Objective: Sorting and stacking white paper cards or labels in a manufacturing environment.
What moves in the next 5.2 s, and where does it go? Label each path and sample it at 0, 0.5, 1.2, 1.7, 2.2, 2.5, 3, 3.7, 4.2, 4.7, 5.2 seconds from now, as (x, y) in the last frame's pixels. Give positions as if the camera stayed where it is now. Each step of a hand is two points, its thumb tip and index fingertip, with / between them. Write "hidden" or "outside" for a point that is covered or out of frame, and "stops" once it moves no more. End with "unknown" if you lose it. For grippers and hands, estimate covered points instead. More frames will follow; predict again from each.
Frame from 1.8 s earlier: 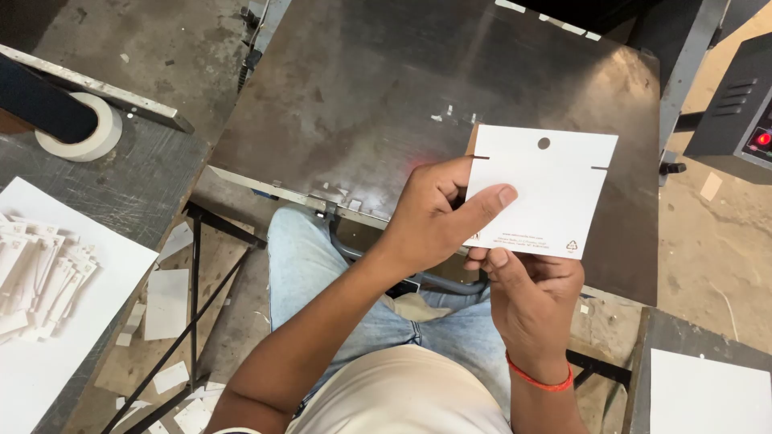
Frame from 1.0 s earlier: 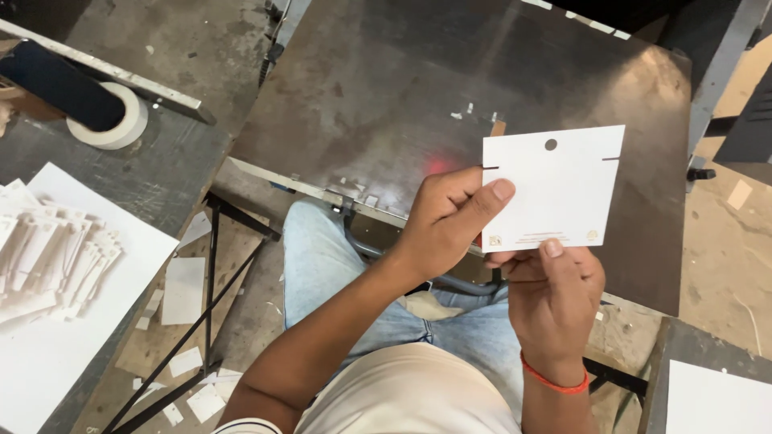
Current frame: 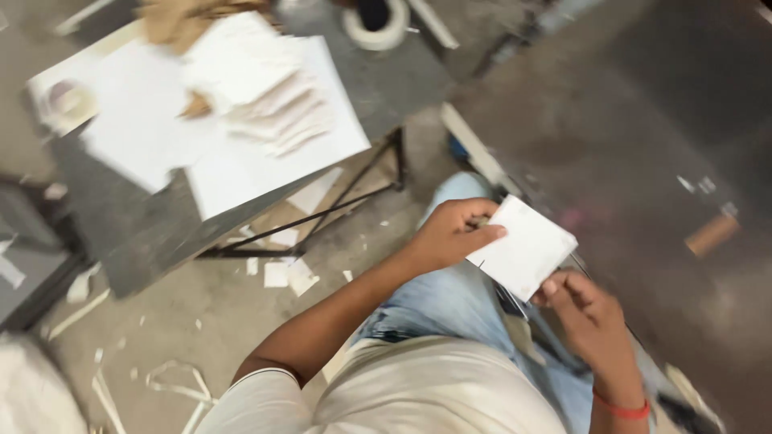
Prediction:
white die-cut card: (521, 247) (252, 90) (247, 96) hidden hidden hidden hidden hidden hidden hidden hidden
thick stack of white cards: (251, 72) (251, 72) (251, 72) (251, 72) (247, 65) (248, 72) (245, 76) (368, 112) (619, 225) (622, 234) (621, 232)
left hand: (501, 233)/(510, 223) (236, 96)/(237, 110) (256, 112)/(221, 129) (218, 111)/(216, 118) (204, 75)/(176, 87) (216, 70)/(181, 93) (208, 88)/(198, 85) (337, 123)/(284, 88) (592, 235)/(609, 169) (590, 264)/(631, 174) (594, 257)/(632, 184)
right hand: (551, 286)/(542, 290) (503, 294)/(501, 292) (387, 173)/(388, 175) (271, 102)/(273, 111) (264, 31)/(285, 31) (248, 49)/(278, 59) (228, 45)/(267, 56) (391, 108)/(380, 101) (623, 258)/(653, 239) (617, 261)/(669, 231) (600, 239)/(706, 194)

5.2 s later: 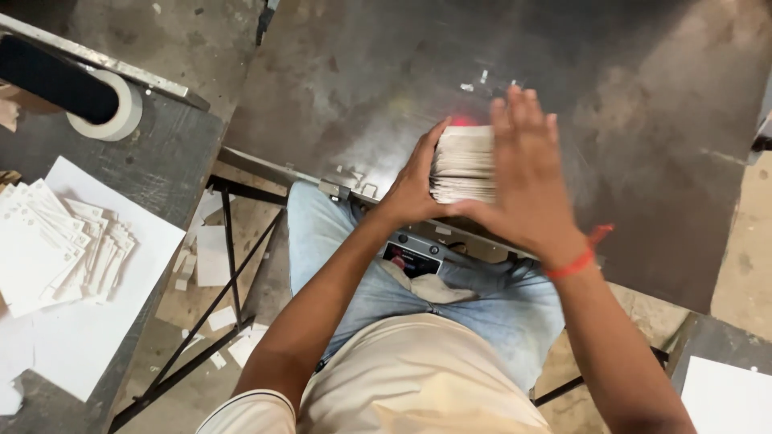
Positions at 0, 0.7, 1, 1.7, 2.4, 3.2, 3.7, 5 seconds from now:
left hand: (465, 207)/(443, 119) (466, 213)/(434, 119) (465, 209)/(429, 111) (480, 208)/(440, 112) (468, 204)/(436, 119) (467, 206)/(421, 116) (473, 206)/(444, 137) (452, 199)/(437, 142)
right hand: (441, 213)/(496, 103) (547, 159)/(516, 115) (553, 162)/(500, 122) (498, 160)/(502, 137) (532, 173)/(520, 121) (532, 175)/(492, 125) (530, 173)/(497, 148) (482, 199)/(496, 163)

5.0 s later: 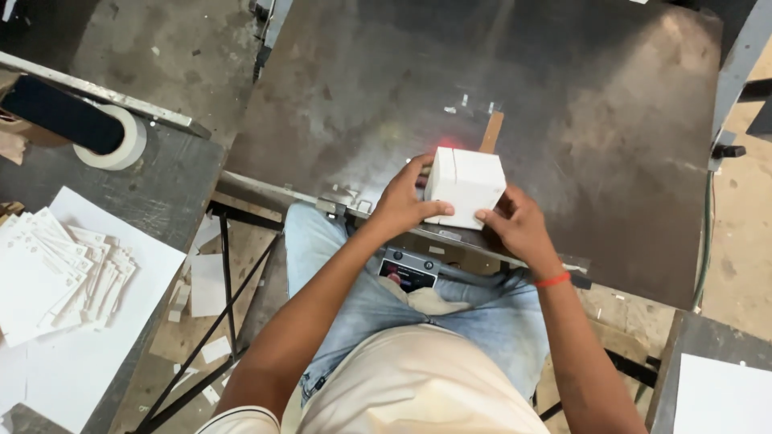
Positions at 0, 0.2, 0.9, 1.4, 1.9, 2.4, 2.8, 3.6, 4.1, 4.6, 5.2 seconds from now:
thick stack of white cards: (466, 187) (459, 209) (240, 233) (26, 399) (7, 421) (47, 389) stops
stack of white cards: (48, 272) (48, 272) (48, 272) (48, 272) (48, 272) (101, 271) (94, 270) (105, 254) (432, 130) (511, 151) (511, 149)
left hand: (451, 210)/(435, 158) (446, 205)/(432, 190) (204, 269)/(208, 260) outside/(2, 412) outside (63, 334)/(66, 316) (54, 325)/(65, 299) (42, 336)/(31, 316) (414, 204)/(379, 126) (478, 187)/(465, 117) (502, 191)/(469, 108)
right hand: (480, 210)/(491, 176) (481, 217)/(477, 205) (507, 166)/(508, 164) unknown

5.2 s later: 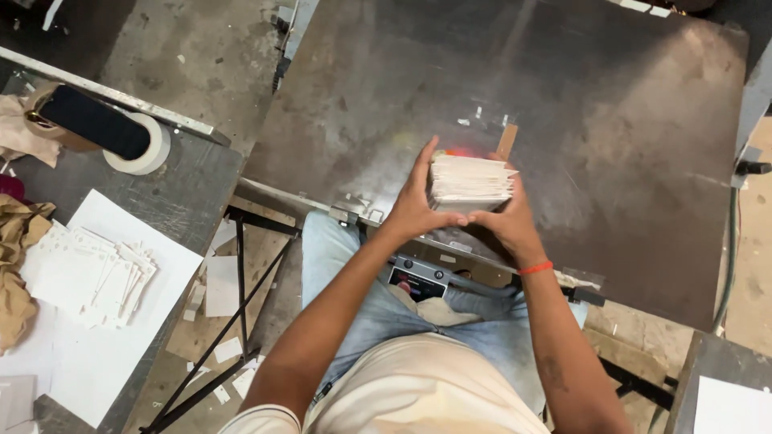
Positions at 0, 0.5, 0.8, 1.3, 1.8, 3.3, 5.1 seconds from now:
stack of white cards: (470, 183) (467, 183) (462, 181) (467, 186) (463, 169) (465, 215) outside
left hand: (467, 224)/(434, 137) (462, 212)/(441, 151) (453, 195)/(436, 151) (458, 216)/(445, 166) (464, 225)/(428, 134) (447, 212)/(442, 198) outside
right hand: (467, 215)/(493, 159) (451, 201)/(494, 133) (405, 208)/(445, 143) (544, 170)/(524, 139) (530, 179)/(493, 144) (489, 228)/(486, 212) (520, 129)/(521, 130)

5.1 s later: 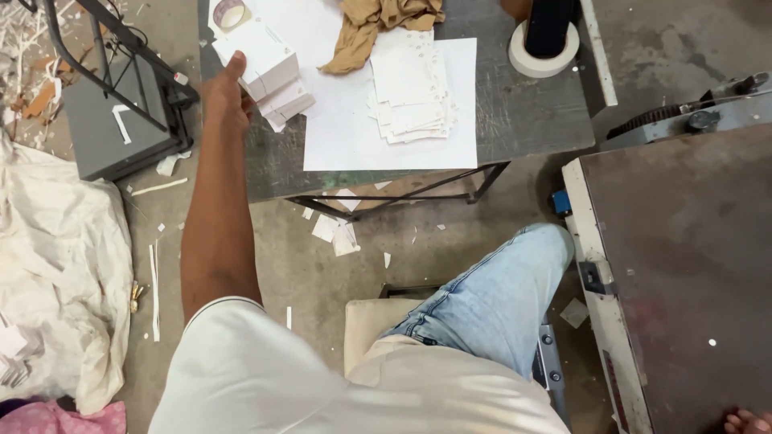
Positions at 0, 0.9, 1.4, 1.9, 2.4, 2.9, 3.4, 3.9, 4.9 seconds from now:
stack of white cards: (408, 87) (408, 87) (421, 79) (436, 78) (437, 84) (447, 89) (465, 121) (479, 167) (732, 404)
left hand: (239, 51)/(246, 71) (361, 82)/(355, 74) (416, 12)/(415, 2) (417, 19)/(414, 14) (421, 18)/(413, 22) (447, 57)/(423, 45) (453, 88)/(434, 79) (472, 140)/(453, 123) (752, 424)/(768, 403)
right hand: (764, 407)/(758, 405) (685, 326)/(682, 322) (449, 139)/(437, 144) (447, 105)/(441, 111) (445, 103)/(438, 109) (466, 89)/(446, 106) (455, 117)/(450, 125) (483, 169)/(479, 166) outside

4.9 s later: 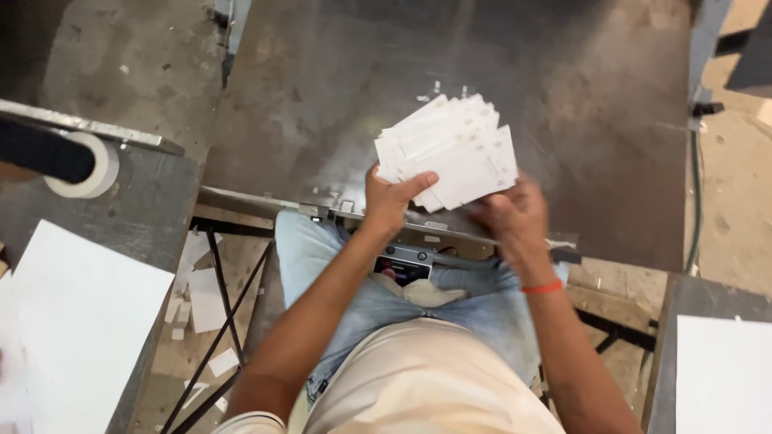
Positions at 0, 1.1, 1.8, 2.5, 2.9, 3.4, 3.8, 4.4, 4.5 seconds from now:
stack of white cards: (449, 152) (468, 172) (453, 166) (454, 163) (453, 175) (455, 172) (451, 167) (455, 171) (458, 171)
left hand: (432, 176)/(425, 151) (470, 207)/(428, 122) (456, 190)/(420, 121) (453, 184)/(430, 142) (442, 193)/(432, 156) (459, 191)/(407, 123) (451, 190)/(439, 144) (446, 188)/(431, 141) (445, 186)/(433, 153)
right hand: (487, 196)/(497, 174) (473, 186)/(487, 143) (457, 174)/(476, 131) (485, 162)/(480, 132) (470, 189)/(482, 159) (471, 193)/(492, 137) (433, 207)/(468, 136) (461, 194)/(479, 154) (473, 188)/(479, 162)

